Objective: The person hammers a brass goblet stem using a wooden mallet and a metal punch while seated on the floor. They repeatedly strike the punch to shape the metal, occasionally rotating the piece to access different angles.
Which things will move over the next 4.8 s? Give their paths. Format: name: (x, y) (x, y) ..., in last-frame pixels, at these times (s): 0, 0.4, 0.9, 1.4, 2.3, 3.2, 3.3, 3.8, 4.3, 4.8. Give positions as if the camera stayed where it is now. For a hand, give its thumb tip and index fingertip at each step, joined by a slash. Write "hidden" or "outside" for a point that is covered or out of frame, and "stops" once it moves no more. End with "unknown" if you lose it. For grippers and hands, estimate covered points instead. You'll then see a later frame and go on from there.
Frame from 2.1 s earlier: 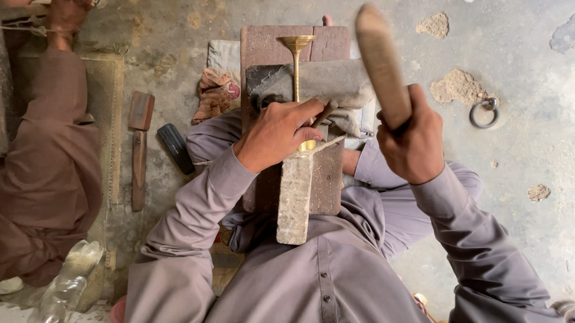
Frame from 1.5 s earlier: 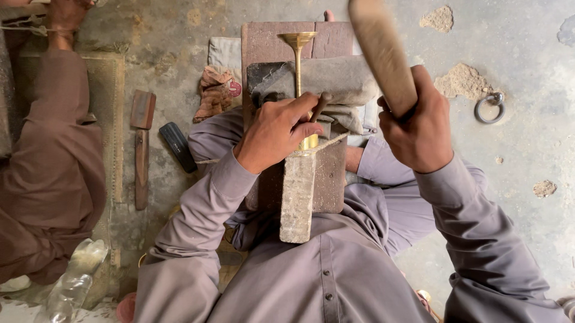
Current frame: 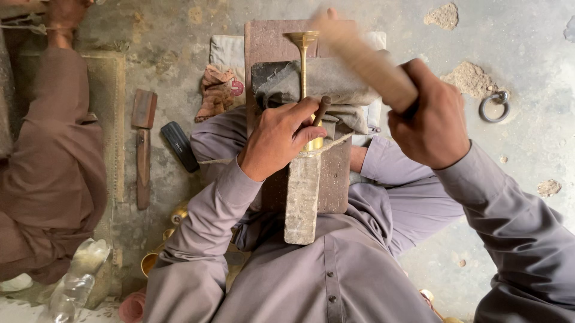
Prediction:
wooden mallet: (373, 70) (399, 52) (379, 57) (379, 58) (368, 45) (378, 51) (375, 76) (383, 74) (392, 52) (374, 64)
right hand: (393, 105)/(401, 91) (388, 106)/(396, 75) (392, 98)/(400, 82) (397, 94)/(403, 73) (402, 88)/(395, 78) (395, 89)/(404, 79) (390, 90)/(404, 75) (403, 76)/(411, 64) (405, 75)/(398, 66) (403, 75)/(391, 59)

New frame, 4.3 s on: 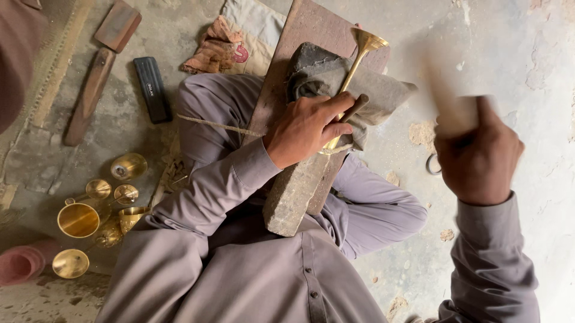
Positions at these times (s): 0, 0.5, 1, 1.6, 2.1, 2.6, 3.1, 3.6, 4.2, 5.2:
wooden mallet: (447, 97) (431, 100) (486, 75) (511, 74) (424, 136) (416, 196) (463, 140) (457, 61) (419, 55) (393, 65)
metal punch: (353, 109) (352, 112) (349, 108) (349, 109) (321, 101) (262, 110) (336, 97) (345, 94) (334, 89) (324, 92)
left hand: (352, 129)/(351, 105) (352, 131)/(351, 106) (353, 128)/(348, 106) (352, 126)/(345, 108) (332, 116)/(322, 110) (274, 115)/(269, 103) (338, 114)/(339, 90) (348, 114)/(347, 88) (341, 108)/(336, 86) (334, 108)/(327, 90)
right hand: (445, 120)/(450, 111) (449, 120)/(453, 104) (442, 108)/(464, 89) (453, 111)/(479, 100) (456, 138)/(473, 129) (384, 208)/(396, 207) (432, 177)/(454, 148) (477, 100)/(479, 66) (460, 76)/(451, 47) (460, 77)/(440, 45)

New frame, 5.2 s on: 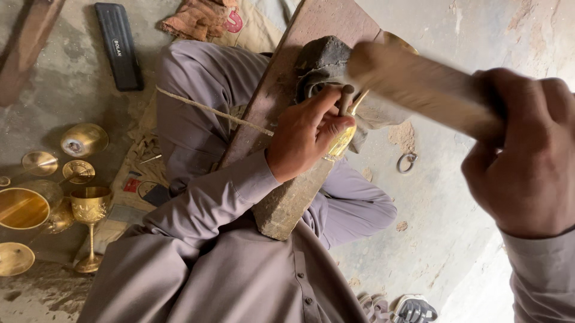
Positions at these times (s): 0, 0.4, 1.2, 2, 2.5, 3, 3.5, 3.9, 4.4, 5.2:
wooden mallet: (431, 92) (433, 90) (422, 104) (412, 126) (415, 113) (406, 132) (410, 131) (413, 141) (420, 152) (474, 134)
metal punch: (345, 100) (342, 104) (340, 114) (338, 123) (345, 120) hidden hidden hidden (356, 110) (369, 123)
left hand: (354, 121)/(349, 98) (352, 124)/(348, 99) (352, 131)/(348, 108) (350, 133)/(349, 106) (352, 136)/(348, 118) (349, 135)/(346, 117) (348, 138)/(345, 122) (356, 140)/(344, 127) (369, 122)/(361, 110) (372, 140)/(373, 121)
right hand: (497, 122)/(492, 87) (484, 118)/(478, 91) (479, 126)/(483, 100) (481, 151)/(479, 129) (478, 149)/(488, 124) (478, 164)/(486, 139) (474, 172)/(493, 136) (478, 173)/(489, 143) (468, 180)/(469, 162) (477, 168)/(503, 146)

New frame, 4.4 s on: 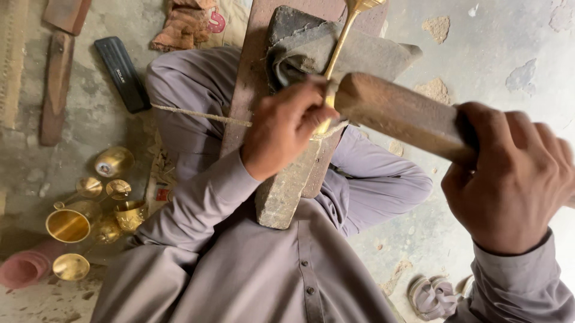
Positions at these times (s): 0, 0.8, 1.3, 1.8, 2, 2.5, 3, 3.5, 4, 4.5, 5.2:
wooden mallet: (413, 121) (471, 87) (430, 109) (423, 106) (442, 99) (430, 111) (455, 102) (497, 88) (516, 91) (458, 106) (422, 126)
metal punch: (320, 92) (341, 102) (338, 105) (341, 107) (344, 102) (342, 111) (346, 107) (346, 106) (343, 106) (343, 106) (337, 111)
left hand: (335, 102)/(329, 90) (347, 120)/(347, 98) (346, 120)/(349, 91) (351, 122)/(355, 96) (351, 123)/(351, 101) (351, 126)/(352, 103) (354, 126)/(355, 101) (352, 125)/(353, 101) (350, 125)/(350, 102) (349, 127)/(355, 97) (346, 129)/(353, 103)
right hand: (479, 143)/(473, 121) (486, 126)/(509, 94) (503, 129)/(507, 91) (492, 129)/(496, 96) (505, 128)/(518, 95) (488, 123)/(490, 102) (496, 133)/(500, 110) (485, 136)/(507, 117) (479, 134)/(506, 108) (490, 136)/(504, 99) (477, 159)/(489, 131)

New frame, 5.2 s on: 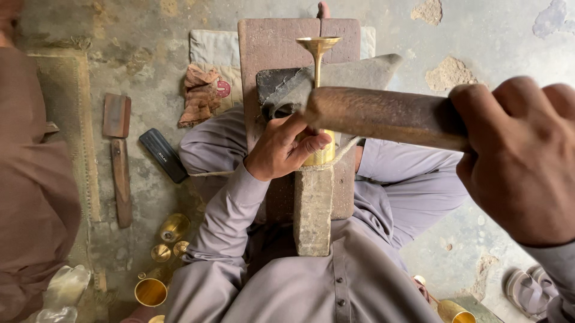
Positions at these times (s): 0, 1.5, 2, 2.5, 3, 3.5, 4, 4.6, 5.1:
wooden mallet: (395, 118) (433, 89) (400, 99) (394, 96) (441, 102) (414, 141) (419, 139) (420, 99) (412, 108)
metal punch: (314, 131) (343, 101) (345, 103) (342, 97) (293, 111) (282, 123) (290, 98) (325, 108) (339, 111)
long-stemmed brass goblet: (317, 85) (317, 85) (317, 85) (317, 85) (317, 85) (306, 97) (316, 95) stops
left hand: (327, 144)/(326, 119) (350, 115)/(339, 93) (349, 119)/(341, 95) (347, 117)/(335, 95) (306, 124)/(296, 112) (298, 139)/(289, 112) (312, 116)/(294, 97) (337, 128)/(324, 95) (344, 134)/(338, 103)
right hand: (466, 132)/(461, 102) (406, 136)/(426, 127) (413, 118)/(431, 103) (408, 127)/(425, 106) (405, 139)/(414, 137) (387, 164)/(397, 164) (390, 165)/(402, 164) (423, 136)/(448, 112) (451, 135)/(452, 116)

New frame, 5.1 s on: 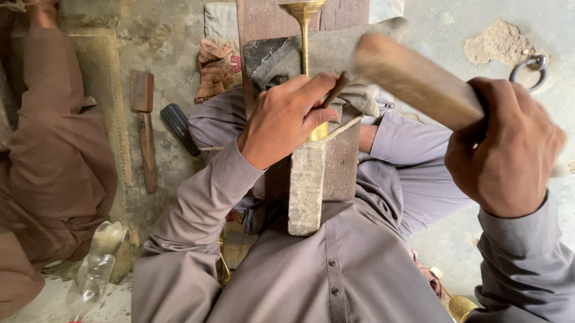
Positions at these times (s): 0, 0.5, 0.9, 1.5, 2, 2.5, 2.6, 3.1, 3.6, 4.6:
wooden mallet: (427, 85) (440, 104) (429, 124) (434, 135) (475, 130) (431, 139) (477, 135) (430, 144) (455, 141) (426, 133)
metal punch: (334, 92) (351, 104) (359, 114) (361, 121) (356, 125) (353, 130) (351, 126) (346, 129) (345, 126) (323, 129)
left hand: (341, 117)/(333, 82) (343, 128)/(348, 93) (345, 130)/(357, 98) (341, 133)/(353, 107) (341, 138)/(355, 112) (338, 141)/(347, 120) (337, 142)/(344, 119) (336, 140)/(348, 115) (331, 138)/(344, 115) (324, 137)/(335, 110)
right hand: (476, 119)/(477, 94) (451, 147)/(463, 121) (447, 157)/(459, 136) (449, 163)/(463, 146) (444, 166)/(464, 153) (457, 160)/(466, 144) (444, 165)/(468, 153) (466, 162)/(472, 141) (451, 158)/(466, 141) (468, 149)/(465, 129)

